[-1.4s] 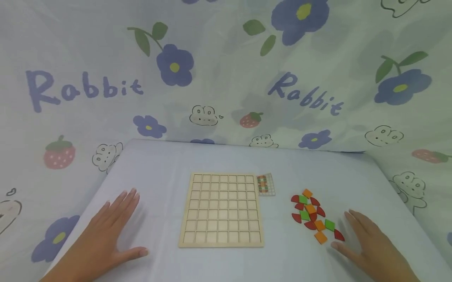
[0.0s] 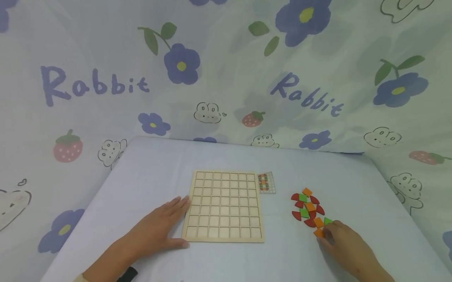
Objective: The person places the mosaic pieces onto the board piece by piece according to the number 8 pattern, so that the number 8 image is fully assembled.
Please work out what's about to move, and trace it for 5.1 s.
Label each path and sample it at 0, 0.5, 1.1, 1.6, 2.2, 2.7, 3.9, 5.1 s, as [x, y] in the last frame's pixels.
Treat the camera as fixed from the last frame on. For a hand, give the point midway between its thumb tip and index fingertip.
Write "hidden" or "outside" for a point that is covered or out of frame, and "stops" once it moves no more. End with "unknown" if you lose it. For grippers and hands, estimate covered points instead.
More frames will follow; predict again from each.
orange square tile: [319, 233] [317, 233] [286, 207] [258, 186] [230, 176] [225, 175] stops
right hand: [314, 243] [313, 239] [283, 213] [253, 189] [225, 178] [219, 177] [264, 178] [288, 196]

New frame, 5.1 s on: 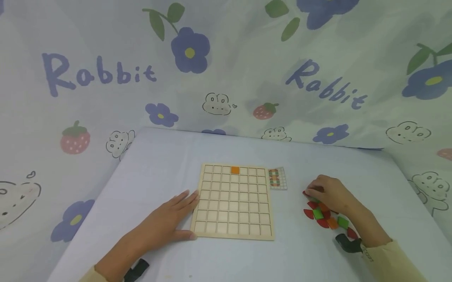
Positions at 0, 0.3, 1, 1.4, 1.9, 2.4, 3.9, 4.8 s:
red quarter-circle tile: [306, 193] [299, 185] [254, 168] [244, 168] stops
right hand: [300, 194] [294, 186] [250, 168] [239, 168] [238, 170] [241, 168] [312, 218] [315, 221]

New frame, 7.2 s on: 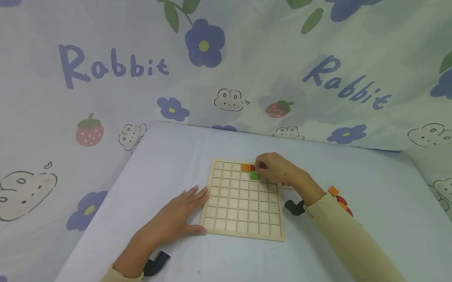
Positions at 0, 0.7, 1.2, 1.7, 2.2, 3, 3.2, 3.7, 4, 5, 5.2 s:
red quarter-circle tile: hidden hidden hidden hidden [344, 225] [343, 224] [337, 222] [333, 220] [332, 220] [289, 193] [276, 189]
right hand: [249, 173] [249, 175] [255, 174] [284, 186] [317, 206] [336, 226] [335, 226] [327, 223] [327, 224] [287, 194] [273, 188]

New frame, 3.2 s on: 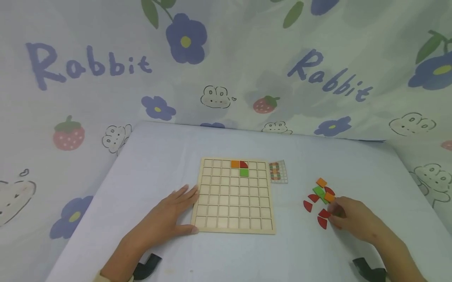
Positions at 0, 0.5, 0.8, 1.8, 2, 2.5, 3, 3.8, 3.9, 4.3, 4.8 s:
red quarter-circle tile: [324, 214] [321, 211] [320, 212] [278, 188] [264, 184] [245, 181] stops
right hand: [323, 218] [316, 215] [316, 216] [276, 189] [262, 184] [241, 179] [241, 181] [247, 184] [254, 184] [289, 192] [301, 205]

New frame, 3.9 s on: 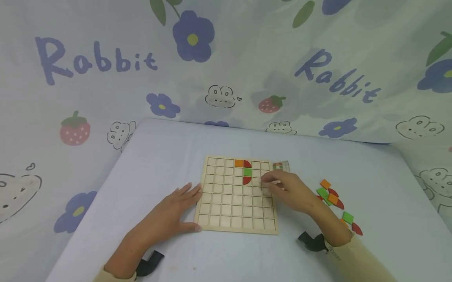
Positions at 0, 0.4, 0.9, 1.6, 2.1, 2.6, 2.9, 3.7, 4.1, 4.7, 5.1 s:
orange square tile: [325, 184] [325, 184] [325, 184] [325, 184] [325, 184] [325, 184] [325, 184] [323, 183] [324, 179] [302, 175] [267, 180]
orange square tile: [333, 199] hidden hidden hidden [338, 202] hidden hidden hidden hidden hidden [347, 197]
right hand: [257, 184] [293, 192] [305, 206] [321, 205] [326, 207] [324, 204] [324, 192] [321, 190] [322, 184] [300, 181] [265, 185]

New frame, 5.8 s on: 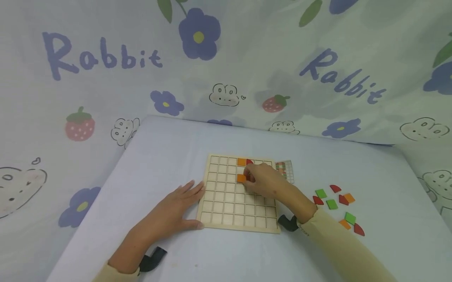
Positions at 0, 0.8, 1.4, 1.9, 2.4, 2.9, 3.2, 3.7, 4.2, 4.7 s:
red quarter-circle tile: [327, 225] [327, 225] [327, 225] [327, 225] [327, 225] [327, 224] [327, 222] [325, 220] [323, 222] [319, 217]
right hand: [237, 182] [237, 182] [250, 187] [281, 196] [307, 206] [320, 226] [321, 227] [319, 225] [319, 225] [314, 220]

